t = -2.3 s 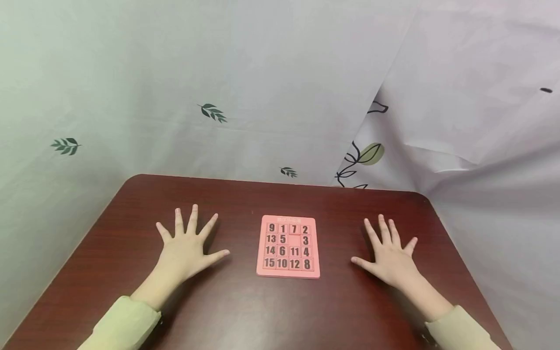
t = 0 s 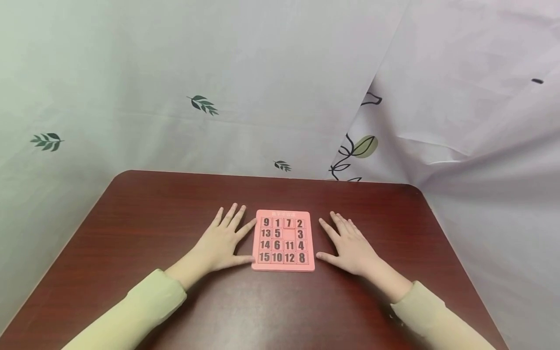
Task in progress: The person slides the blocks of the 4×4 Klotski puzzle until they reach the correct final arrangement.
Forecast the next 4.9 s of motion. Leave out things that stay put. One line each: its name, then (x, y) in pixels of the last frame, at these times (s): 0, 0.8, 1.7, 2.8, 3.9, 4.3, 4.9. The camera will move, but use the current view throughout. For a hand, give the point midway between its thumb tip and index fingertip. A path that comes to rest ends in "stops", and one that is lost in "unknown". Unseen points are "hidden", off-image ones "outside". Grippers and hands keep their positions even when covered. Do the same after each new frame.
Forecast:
pink number 7 tile: (289, 223) (289, 223) (289, 224) (290, 235) stops
pink number 1 tile: (277, 223) (277, 223) (277, 223) (277, 223) (288, 225) stops
right hand: (316, 239) (298, 239) (287, 239) (285, 241) (284, 237) (288, 237) (281, 249)

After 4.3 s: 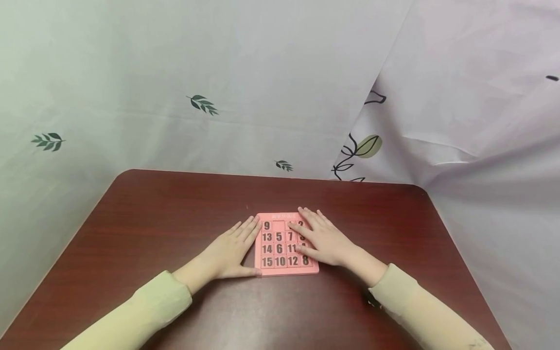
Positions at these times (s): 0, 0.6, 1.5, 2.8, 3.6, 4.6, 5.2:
pink number 5 tile: (279, 236) (279, 236) (278, 225) stops
pink number 6 tile: (279, 249) (279, 249) (279, 249) (279, 247) (279, 237) stops
right hand: (288, 239) (281, 250) (279, 241) (282, 260) (279, 253) (284, 273) (284, 273)

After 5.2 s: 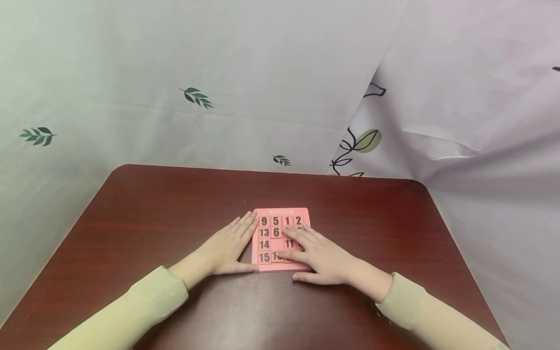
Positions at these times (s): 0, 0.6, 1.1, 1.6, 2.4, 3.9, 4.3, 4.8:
pink number 10 tile: (277, 257) (277, 247) stops
pink number 8 tile: (302, 258) (302, 258) (302, 258) hidden hidden (302, 256) (291, 256) (290, 257)
right hand: (281, 270) (279, 262) (278, 258) (272, 269) (273, 271) (305, 270) (295, 271) (299, 260)

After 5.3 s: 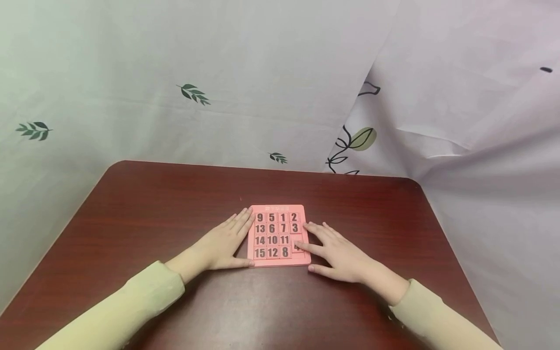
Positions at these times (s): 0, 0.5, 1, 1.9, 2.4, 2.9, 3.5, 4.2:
pink number 1 tile: (283, 217) (283, 217) (283, 217) (283, 217) (283, 217) (283, 218) (294, 218) hidden
pink number 3 tile: (295, 227) (295, 227) (296, 233) (296, 240) stops
pink number 2 tile: (294, 217) (294, 217) (294, 217) (294, 218) (295, 229) (296, 229) (296, 229) hidden
right hand: (298, 259) (299, 254) (296, 247) (294, 232) (295, 241) (279, 231) (287, 230) (277, 230)

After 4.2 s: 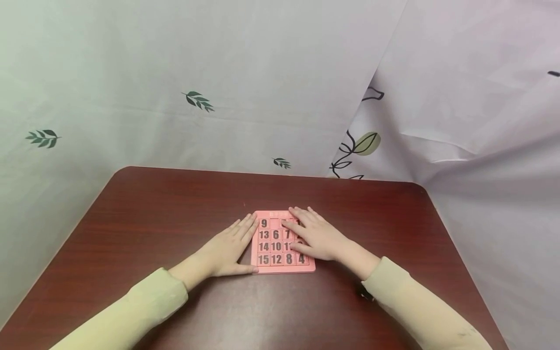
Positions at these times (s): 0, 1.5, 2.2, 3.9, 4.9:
pink number 14 tile: (263, 247) (263, 247) (263, 247) (264, 236) (264, 235)
pink number 15 tile: (263, 260) (263, 260) (263, 260) (263, 260) (264, 248)
right hand: (281, 235) (279, 237) (266, 249) (263, 251) (264, 260)

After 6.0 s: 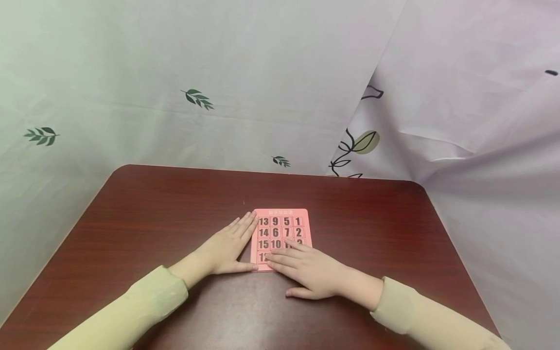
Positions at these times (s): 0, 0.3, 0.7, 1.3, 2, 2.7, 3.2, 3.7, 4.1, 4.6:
pink number 8 tile: hidden hidden (289, 257) (283, 257) (276, 257) stops
pink number 4 tile: hidden hidden hidden hidden (300, 257) (288, 257) stops
pink number 3 tile: (299, 243) (299, 243) (299, 243) (299, 243) (299, 243) (299, 243) (301, 247) (301, 256) stops
pink number 2 tile: (298, 232) (298, 232) (298, 232) (298, 232) (298, 232) (298, 232) (298, 232) (298, 232) (299, 232) (300, 244)
right hand: (272, 282) (274, 280) (295, 278) unknown

